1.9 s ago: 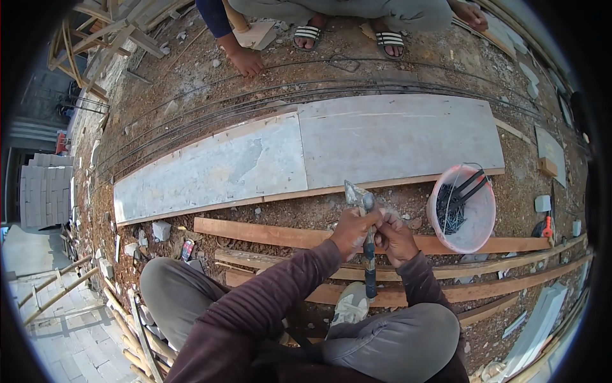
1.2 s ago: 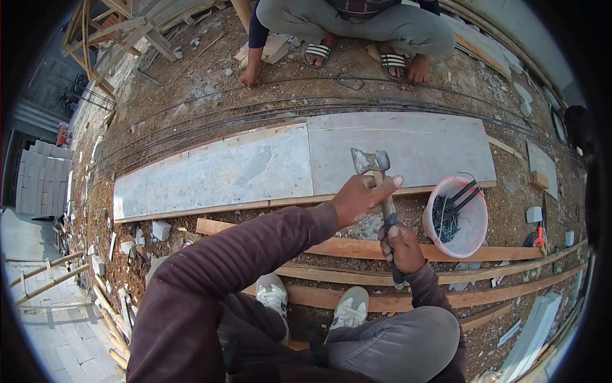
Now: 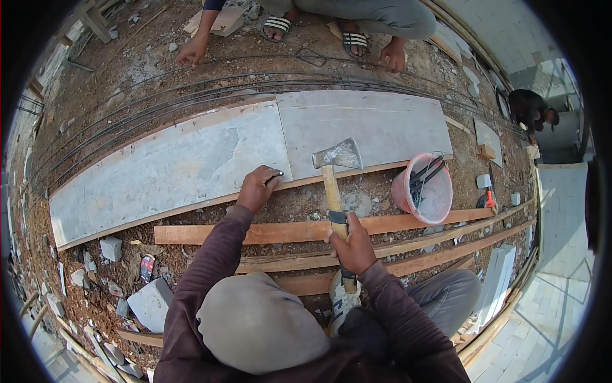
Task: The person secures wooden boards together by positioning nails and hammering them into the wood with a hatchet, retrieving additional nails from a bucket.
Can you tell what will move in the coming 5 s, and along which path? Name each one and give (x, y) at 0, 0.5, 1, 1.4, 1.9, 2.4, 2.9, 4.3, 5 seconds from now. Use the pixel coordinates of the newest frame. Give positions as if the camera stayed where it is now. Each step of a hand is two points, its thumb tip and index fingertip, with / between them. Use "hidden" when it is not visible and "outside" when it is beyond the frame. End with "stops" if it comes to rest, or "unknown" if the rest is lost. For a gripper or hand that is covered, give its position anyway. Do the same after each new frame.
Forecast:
hatchet with taped wooden handle: (334, 199) (320, 196) (311, 194) (309, 193) (322, 189) (310, 196) (310, 184) (295, 187) (321, 179)
left hand: (279, 176)/(278, 171) (287, 177)/(286, 173) (286, 177)/(284, 173) (286, 178)/(285, 173) (250, 175)/(229, 156) unknown
right hand: (333, 227)/(337, 221) (327, 227)/(334, 214) (319, 221)/(325, 206) (320, 220)/(327, 203) (319, 217)/(328, 211) (319, 217)/(329, 212) (319, 209)/(329, 206) (317, 200)/(328, 188) (322, 204)/(333, 202)

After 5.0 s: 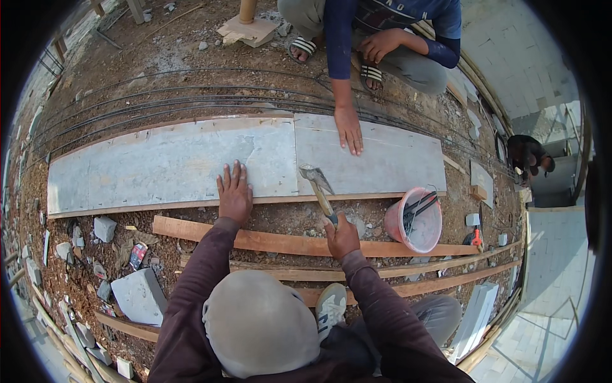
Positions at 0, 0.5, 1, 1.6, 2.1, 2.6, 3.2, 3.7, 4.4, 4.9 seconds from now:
hatchet with taped wooden handle: (323, 199) (320, 201) (498, 239) (509, 309) (511, 291) (490, 224) (403, 178) (322, 207) (339, 196) (332, 204)
steel nail: hidden hidden hidden hidden (421, 222) (322, 195) (295, 185) (296, 189) stops
right hand: (321, 222)/(331, 222) (323, 219)/(332, 226) (495, 249)/(475, 253) (505, 318)/(496, 311) (509, 304)/(494, 298) (493, 236)/(476, 228) (402, 206)/(398, 205) (331, 227)/(337, 223) (344, 223)/(349, 217) (340, 220)/(346, 215)

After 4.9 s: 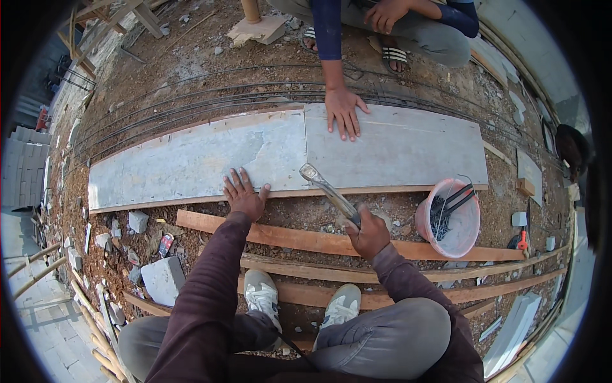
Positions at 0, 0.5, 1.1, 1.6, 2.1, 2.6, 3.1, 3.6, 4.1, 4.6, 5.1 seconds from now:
hatchet with taped wooden handle: (337, 198) (332, 197) (380, 200) (342, 213) (349, 231) (372, 215) (338, 221) (362, 216) (335, 225) (328, 207) (319, 188)
right hand: (343, 216)/(354, 211) (345, 217)/(357, 213) (375, 218)/(361, 221) (342, 232)/(350, 226) (333, 244)/(331, 240) (359, 231)/(351, 231) (321, 240)/(323, 238) (348, 236)/(354, 228) (326, 245)/(334, 237) (334, 225)/(344, 222) (333, 209)/(347, 207)

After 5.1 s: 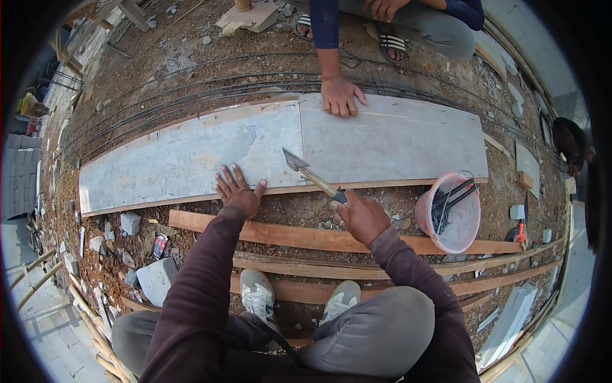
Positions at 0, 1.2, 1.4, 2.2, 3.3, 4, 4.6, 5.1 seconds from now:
hatchet with taped wooden handle: (320, 182) (337, 184) (324, 194) (412, 269) hidden (400, 268) (402, 269) (406, 267)
small bunch of dark nails: hidden hidden hidden hidden hidden hidden (432, 215) (462, 240)
left hand: (264, 180)/(232, 164) (266, 180)/(234, 162) (265, 183)/(233, 165) (392, 223)/(390, 220) (417, 197)/(411, 195) (420, 219)/(416, 219) (431, 225)/(431, 223) (468, 246)/(466, 238)
right hand: (336, 204)/(351, 201) (336, 213)/(348, 204) (337, 216)/(351, 212) (406, 289)/(413, 295) (409, 285)/(410, 288) (418, 289)/(417, 293) (422, 289)/(422, 293) (421, 299)/(421, 302)

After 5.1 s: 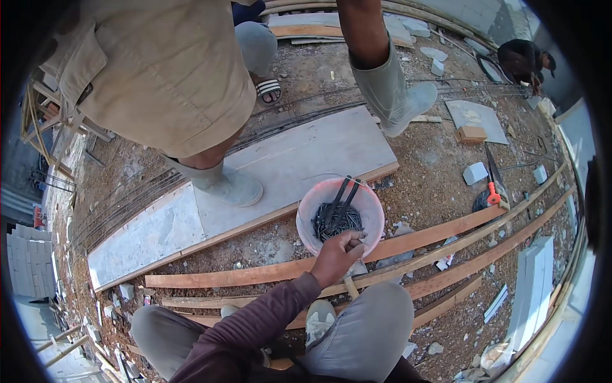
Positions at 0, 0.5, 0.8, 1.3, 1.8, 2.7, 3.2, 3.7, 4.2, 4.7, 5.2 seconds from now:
hatchet with taped wooden handle: (351, 285) (350, 281) (350, 278) (447, 262) (333, 190) (433, 187) (359, 210) (273, 240) (288, 243) (254, 233) (258, 237)
small bunch of dark nails: (355, 243) (356, 266) (347, 246) (208, 229) (240, 268) (240, 285) (265, 276) (263, 270) (233, 225) stops
steel nail: hidden hidden hidden hidden hidden hidden (251, 274) (250, 272) (223, 224) stops
left hand: (363, 248)/(363, 240) (364, 258)/(368, 252) (346, 238)/(352, 234) (207, 222)/(208, 220) (241, 259)/(240, 257) (237, 276)/(237, 276) (267, 265)/(271, 266) (275, 272)/(278, 267) (241, 221)/(240, 217) (242, 225)/(241, 221) (241, 227)/(240, 222)
right hand: (379, 312)/(382, 315) (373, 311)/(376, 314) (375, 308)/(379, 311) (436, 285)/(442, 283) (348, 217)/(357, 206) (423, 204)/(434, 207) (343, 234)/(350, 239) (270, 264)/(279, 266) (287, 263)/(295, 272) (268, 258)/(271, 241) (272, 260)/(275, 243)

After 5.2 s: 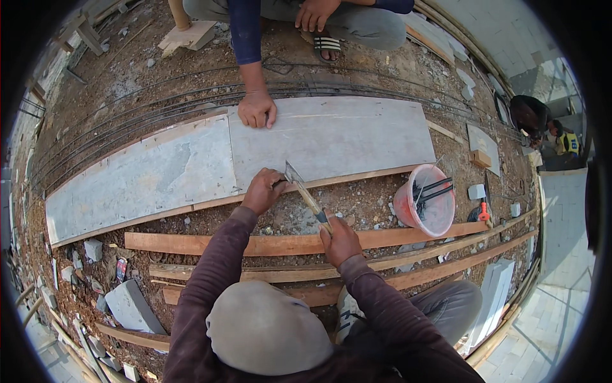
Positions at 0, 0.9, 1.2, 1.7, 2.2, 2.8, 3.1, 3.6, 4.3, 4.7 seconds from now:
hatchet with taped wooden handle: (309, 199) (325, 181) (306, 191) (314, 181) (293, 187) (243, 222) (341, 171) (302, 188) (322, 194) (289, 209)
small bunch of dark nails: (274, 184) (230, 174) (235, 176) (231, 171) (205, 184) (197, 189) (193, 191) (194, 191) (210, 201) (287, 245)
left hand: (285, 183)/(285, 177) (239, 169)/(233, 161) (241, 171)/(235, 163) (238, 166)/(231, 159) (214, 176)/(202, 164) (198, 186)/(189, 172) (200, 186)/(192, 172) (201, 187)/(192, 172) (216, 195)/(209, 186) (300, 233)/(308, 227)
right hand: (323, 228)/(328, 210) (322, 208)/(331, 205) (311, 214)/(322, 214) (316, 210)/(326, 208) (306, 213)/(319, 207) (280, 227)/(296, 215) (343, 196)/(355, 200) (310, 216)/(322, 213) (325, 211)/(337, 228) (296, 234)/(303, 231)

